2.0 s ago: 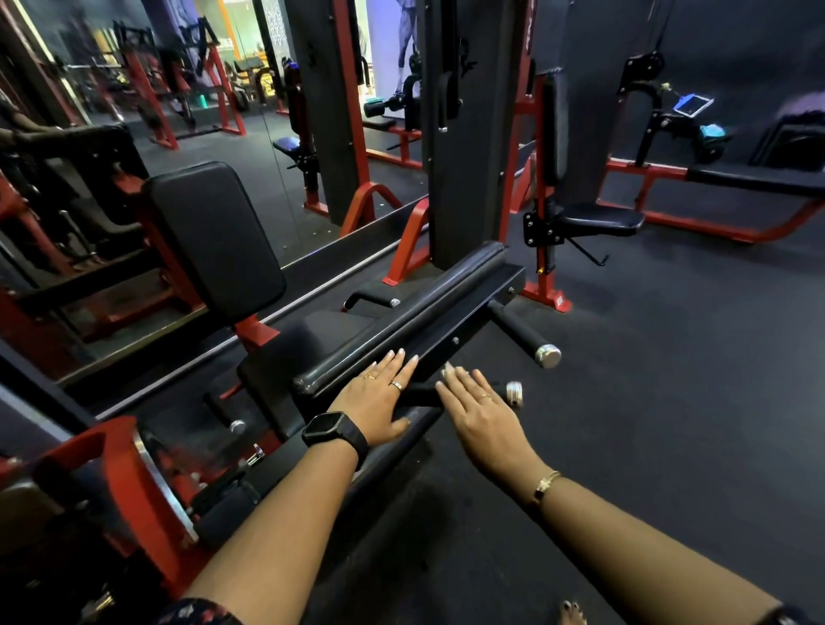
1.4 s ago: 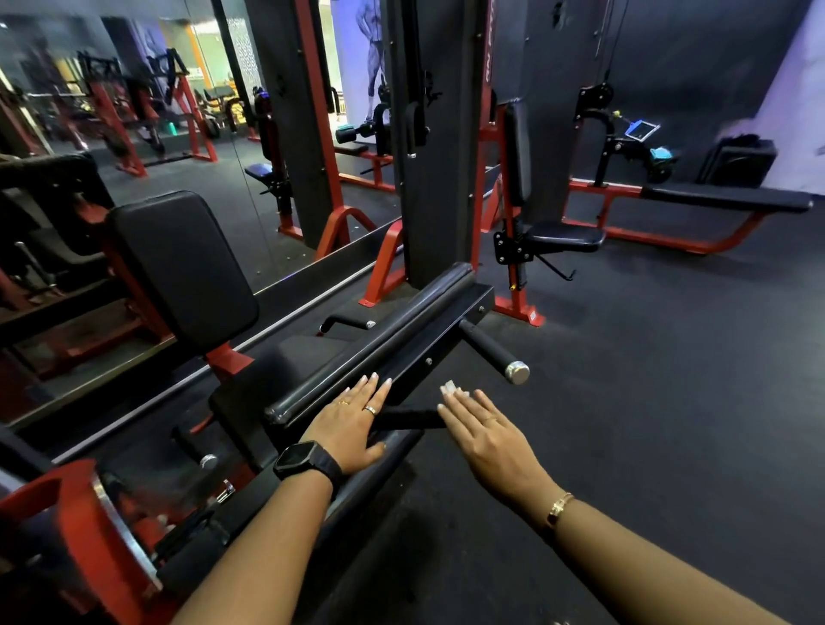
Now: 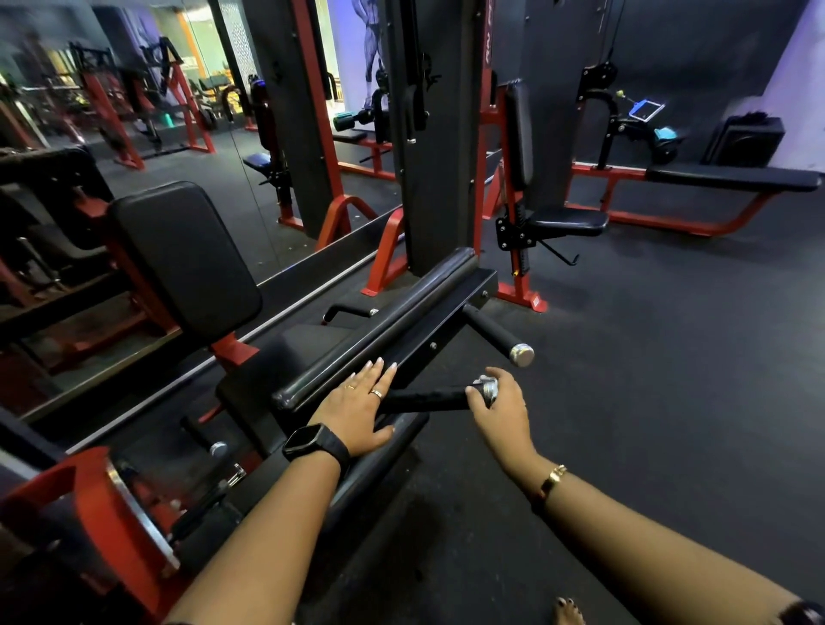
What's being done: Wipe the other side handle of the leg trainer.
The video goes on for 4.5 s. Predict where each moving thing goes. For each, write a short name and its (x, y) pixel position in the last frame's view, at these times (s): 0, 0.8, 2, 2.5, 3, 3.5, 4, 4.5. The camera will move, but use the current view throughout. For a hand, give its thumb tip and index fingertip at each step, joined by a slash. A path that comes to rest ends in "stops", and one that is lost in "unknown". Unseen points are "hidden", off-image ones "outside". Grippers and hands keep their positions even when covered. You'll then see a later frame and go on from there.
small white cleaning wipe: (487, 387) (410, 386) (407, 401) (419, 393) (431, 385) (484, 378) (504, 399) (464, 377)
left hand: (396, 417)/(393, 354) (396, 419)/(392, 356) (404, 418)/(391, 356) (380, 403)/(390, 358) (432, 412)/(426, 357) (461, 400)/(454, 353) (459, 402)/(454, 355) (436, 400)/(432, 359)
right hand: (471, 388)/(485, 369) (441, 421)/(417, 397) (437, 425)/(422, 414) (415, 401)/(389, 369) (462, 412)/(435, 388) (505, 412)/(484, 375) (474, 403)/(491, 389) (468, 376)/(464, 382)

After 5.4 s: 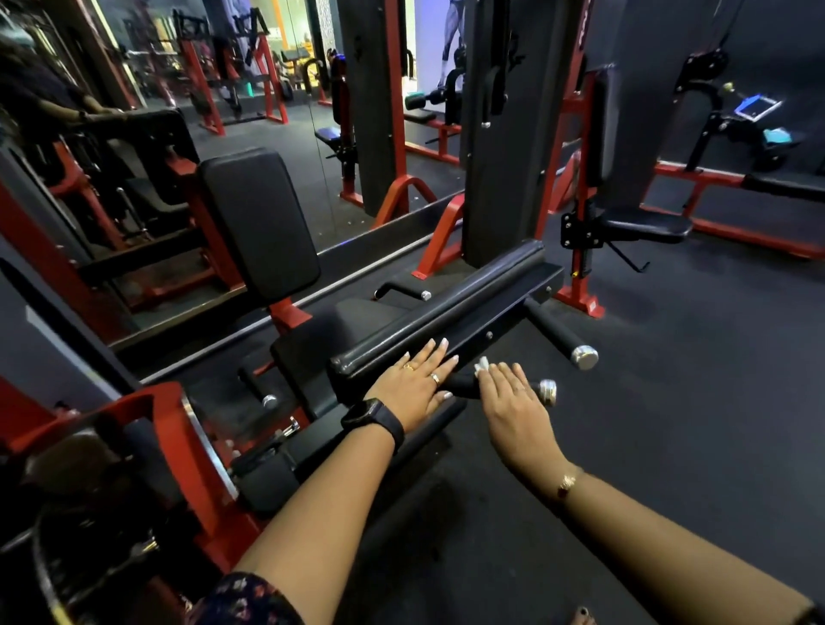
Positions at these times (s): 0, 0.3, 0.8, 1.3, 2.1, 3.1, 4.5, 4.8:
small white cleaning wipe: (482, 366) (461, 363) (477, 348) (534, 369) (455, 366) (470, 368) (517, 375) (490, 370)
right hand: (496, 394)/(489, 371) (478, 400)/(465, 373) (495, 378)/(486, 349) (558, 394)/(538, 361) (479, 379)/(460, 351) (477, 385)/(469, 372) (528, 379)/(533, 394) (459, 395)/(450, 363)

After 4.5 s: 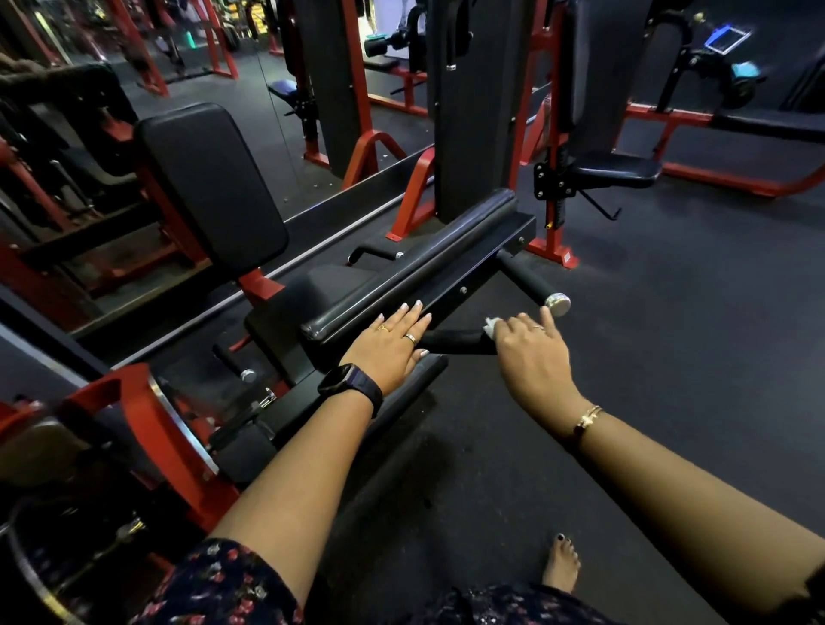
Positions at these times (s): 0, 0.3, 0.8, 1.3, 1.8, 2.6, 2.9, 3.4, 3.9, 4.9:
small white cleaning wipe: (491, 327) (464, 325) (420, 320) hidden hidden (411, 340) (431, 347) (464, 340) (461, 327) (536, 309)
left hand: (424, 344)/(426, 306) (415, 345)/(425, 305) (418, 344)/(405, 290) (406, 339)/(409, 295) (405, 339)/(411, 294) (418, 348)/(410, 296) (423, 347)/(410, 295) (427, 345)/(410, 293) (423, 346)/(409, 294) (450, 362)/(446, 310)
right hand: (501, 330)/(508, 344) (435, 352)/(424, 321) (440, 340)/(430, 310) (421, 342)/(421, 328) (418, 346)/(407, 320) (436, 352)/(414, 324) (432, 337)/(435, 332) (458, 330)/(459, 314) (464, 328)/(472, 327) (566, 328)/(537, 298)

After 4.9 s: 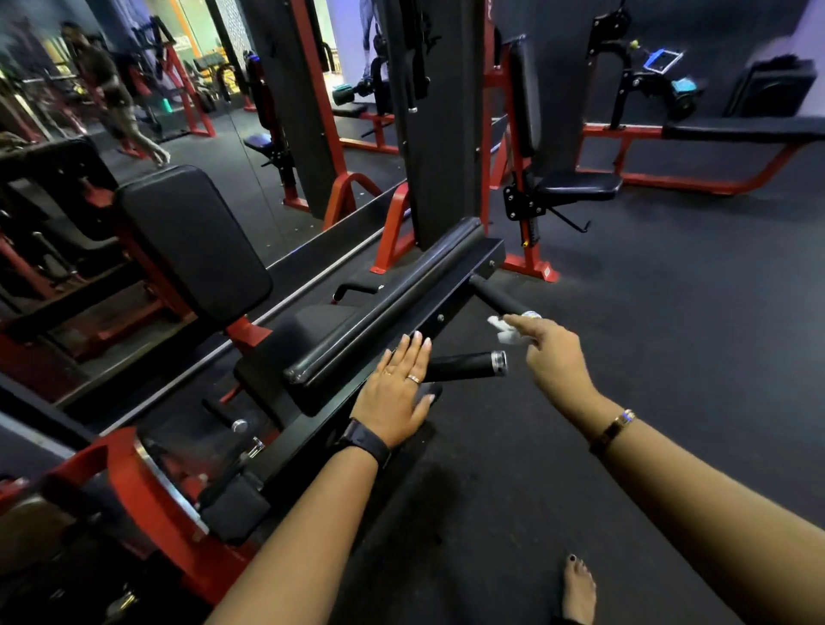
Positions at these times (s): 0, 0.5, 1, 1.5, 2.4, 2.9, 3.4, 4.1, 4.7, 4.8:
small white cleaning wipe: (508, 330) (467, 351) (456, 375) (511, 361) (497, 352) (499, 353) (500, 356) (516, 325) hidden hidden
left hand: (432, 391)/(423, 339) (457, 381)/(441, 327) (447, 379)/(434, 328) (495, 391)/(471, 327) (489, 392)/(471, 327) (486, 392)/(471, 325) (486, 390)/(471, 324) (490, 387)/(468, 323) (410, 391)/(402, 334) (397, 393)/(383, 336)
right hand: (537, 345)/(507, 319) (491, 371)/(481, 352) (489, 386)/(463, 368) (536, 370)/(522, 325) (491, 371)/(491, 347) (478, 364)/(494, 350) (476, 369)/(487, 361) (512, 333)/(501, 321) (461, 358)/(459, 359) (446, 358)/(444, 354)

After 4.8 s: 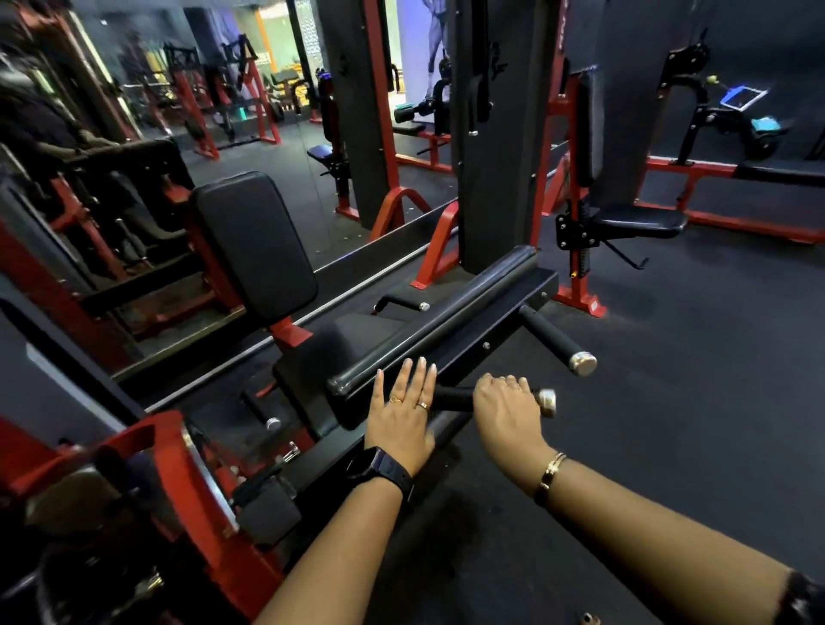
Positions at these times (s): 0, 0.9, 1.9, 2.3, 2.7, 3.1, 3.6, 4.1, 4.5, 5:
small white cleaning wipe: hidden (524, 391) (548, 414) (549, 403) (628, 374) (566, 354) (559, 355) (566, 357) (563, 347) (563, 357)
left hand: (435, 418)/(428, 359) (459, 423)/(454, 358) (490, 425)/(464, 359) (516, 416)/(489, 372) (582, 403)/(549, 356) (557, 404)/(536, 348) (574, 382)/(543, 324) (577, 382)/(538, 323) stops
right hand: (490, 390)/(488, 385) (549, 426)/(522, 399) (550, 430)/(536, 400) (546, 412)/(532, 401) (629, 370)/(617, 355) (606, 383)/(570, 368) (595, 389)/(569, 375) (608, 374)/(578, 368) (608, 382)/(574, 367) (610, 385)/(577, 369)

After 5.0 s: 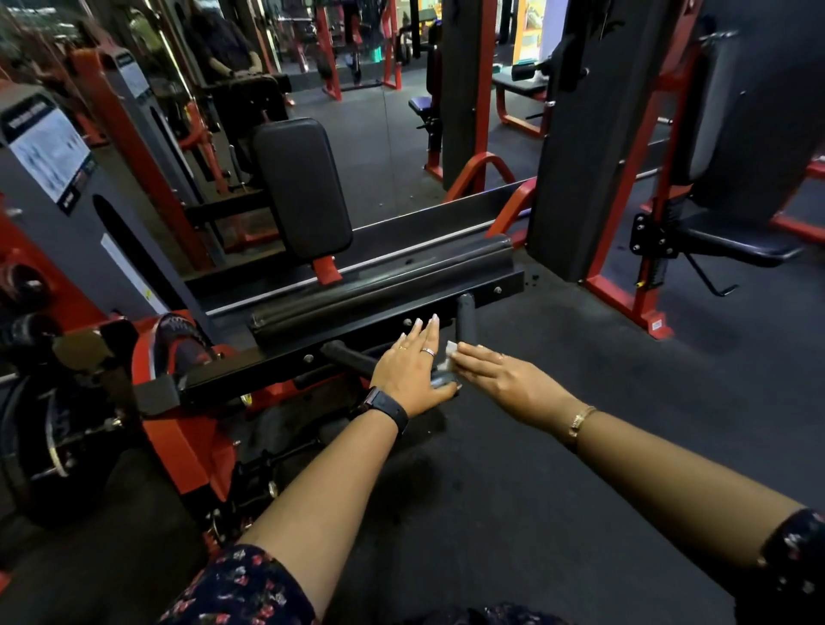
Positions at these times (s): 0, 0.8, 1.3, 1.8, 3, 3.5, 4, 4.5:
small white cleaning wipe: (451, 350) (446, 347) (443, 345) (445, 355) hidden hidden (449, 310) (449, 300)
left hand: (459, 374)/(431, 309) (460, 374)/(436, 308) (465, 379)/(439, 313) (458, 370)/(417, 315) (480, 355)/(433, 310) (465, 363)/(427, 314) (469, 355)/(426, 318) (468, 356)/(423, 321)
right hand: (493, 390)/(456, 364) (477, 371)/(448, 347) (478, 372)/(450, 355) (503, 384)/(455, 357) (479, 352)/(450, 331) (469, 347)/(444, 322) (483, 332)/(457, 309) (486, 320)/(460, 301)

